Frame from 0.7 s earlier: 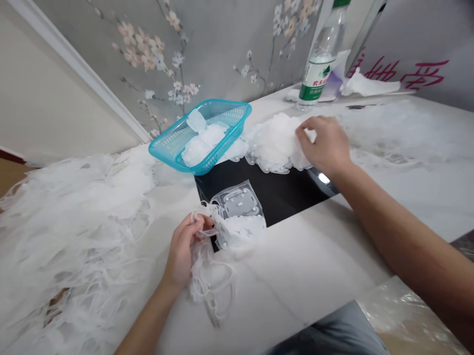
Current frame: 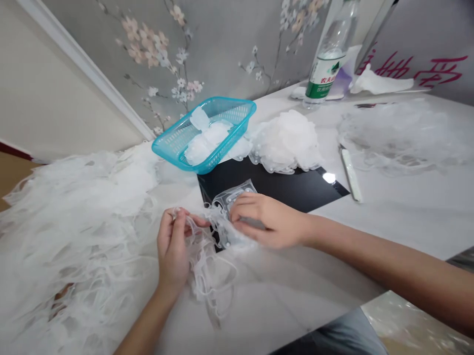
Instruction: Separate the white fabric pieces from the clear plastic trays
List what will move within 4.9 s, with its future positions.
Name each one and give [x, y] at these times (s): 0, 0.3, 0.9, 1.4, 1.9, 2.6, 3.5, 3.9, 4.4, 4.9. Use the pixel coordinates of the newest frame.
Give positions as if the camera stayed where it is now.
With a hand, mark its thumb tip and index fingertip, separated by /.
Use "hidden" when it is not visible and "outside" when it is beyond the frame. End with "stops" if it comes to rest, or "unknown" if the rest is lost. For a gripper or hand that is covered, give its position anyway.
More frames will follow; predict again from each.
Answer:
tangled white fabric trim bundle: [211, 248] [217, 244] [217, 249] [218, 246] [217, 248] [217, 246] [217, 246] [218, 247] [219, 248] [217, 259]
white fabric piece: [238, 232] [247, 221] [241, 214] [236, 204] [265, 168] [299, 124] stops
left hand: [183, 212]/[191, 220] [219, 224]/[219, 224] [224, 226]/[222, 231] [221, 229]/[222, 235] [212, 225]/[213, 234] [212, 223]/[201, 197] [219, 224]/[208, 206] [225, 232]/[213, 210] [222, 230]/[210, 217] [202, 249]/[201, 232]
right hand: [235, 229]/[238, 232] [239, 204]/[242, 209] [238, 204]/[237, 193] [240, 200]/[244, 206] unknown

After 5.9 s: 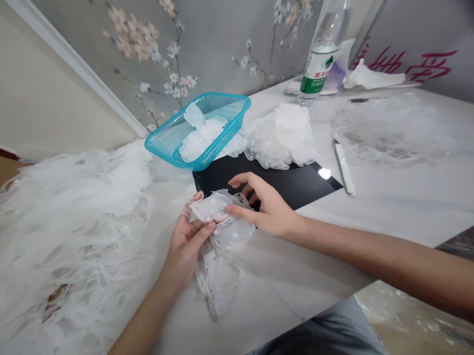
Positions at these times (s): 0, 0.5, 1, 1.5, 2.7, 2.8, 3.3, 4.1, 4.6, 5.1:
tangled white fabric trim bundle: [216, 254] [218, 254] [217, 256] [211, 253] [206, 251] [207, 255] [212, 254] [218, 262] [216, 258] [218, 262]
white fabric piece: hidden hidden hidden hidden [232, 206] [229, 216] [256, 163] [244, 208] [250, 191] [276, 160]
white fabric piece: hidden hidden hidden hidden hidden hidden [223, 218] [237, 242] [234, 238] [237, 230]
left hand: [216, 221]/[200, 195] [217, 222]/[202, 195] [214, 220]/[198, 199] [198, 211]/[182, 205] [198, 215]/[199, 207] [213, 223]/[210, 216] [209, 224]/[200, 250] [214, 244]/[233, 238] [212, 230]/[192, 248] [211, 243]/[193, 248]
right hand: [227, 209]/[230, 191] [232, 206]/[233, 214] [224, 235]/[225, 230] [226, 249]/[221, 247] [237, 202]/[230, 198] [233, 211]/[228, 212] [266, 147]/[270, 153] [235, 207]/[241, 196] [247, 173]/[245, 179] [282, 138]/[278, 138]

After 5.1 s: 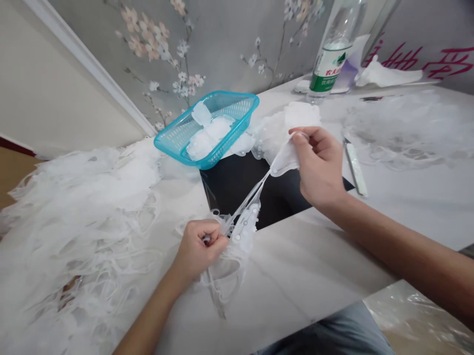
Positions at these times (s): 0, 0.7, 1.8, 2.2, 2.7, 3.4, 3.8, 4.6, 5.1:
tangled white fabric trim bundle: [226, 258] [225, 256] [219, 253] [213, 251] [222, 253] [221, 249] [223, 250] [225, 251] [222, 243]
white fabric piece: [286, 157] [237, 200] [303, 115] stops
white fabric piece: [245, 227] [244, 245] [242, 229] [241, 217] [237, 206] [226, 206] [226, 210] [226, 208] [226, 202]
left hand: [219, 239]/[202, 244] [225, 224]/[225, 228] [216, 216]/[201, 199] [190, 207]/[186, 212] [228, 223]/[228, 236] [222, 218]/[215, 234] [231, 226]/[223, 231] [235, 230]/[223, 235] [217, 221]/[214, 225]
right hand: [293, 135]/[289, 135] [248, 197]/[234, 182] [257, 174]/[257, 163] [237, 207]/[248, 200] [240, 196]/[254, 193] [232, 231]/[231, 225] [233, 234]/[232, 232] [231, 231]/[240, 231] [240, 213]/[246, 215]

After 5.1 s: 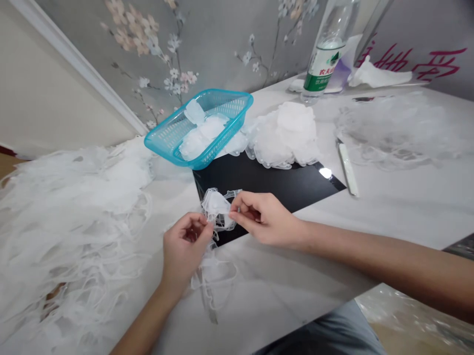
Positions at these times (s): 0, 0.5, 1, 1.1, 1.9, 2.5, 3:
tangled white fabric trim bundle: [214, 248] [208, 233] [206, 233] [207, 233] [213, 238] [220, 227] [223, 230]
white fabric piece: [218, 205] [245, 173] [257, 163] [249, 172] [241, 229] [265, 168] [292, 124]
left hand: [209, 225]/[206, 229] [188, 217]/[187, 218] [197, 220]/[195, 221] [200, 221]/[197, 223] [214, 232]/[212, 240] [209, 238]/[210, 252] [213, 241]/[212, 252]
right hand: [232, 216]/[238, 219] [260, 164]/[263, 169] [274, 146]/[272, 151] [261, 158]/[262, 162] [233, 231]/[229, 218] [265, 153]/[264, 159] [288, 136]/[279, 122]

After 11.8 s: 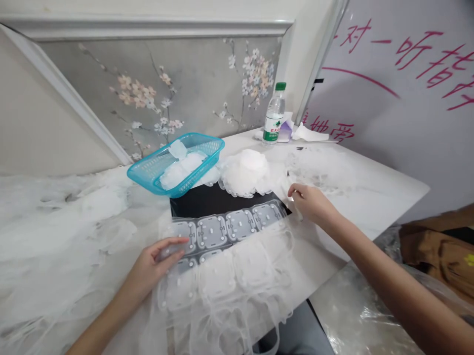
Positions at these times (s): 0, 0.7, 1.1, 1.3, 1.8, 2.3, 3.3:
pale green craft knife: [290, 191] [299, 208] [295, 182] [239, 198] [230, 208] [225, 233] [224, 250]
left hand: [186, 249]/[187, 242] [187, 251]/[187, 240] [194, 245]/[195, 228] [191, 246]/[193, 229] [188, 244]/[190, 228] stops
right hand: [298, 196]/[290, 198] [280, 204]/[289, 205] [277, 165]/[268, 155] [219, 196]/[212, 182] [214, 212]/[213, 208] [210, 240]/[205, 247] [210, 252]/[202, 258]

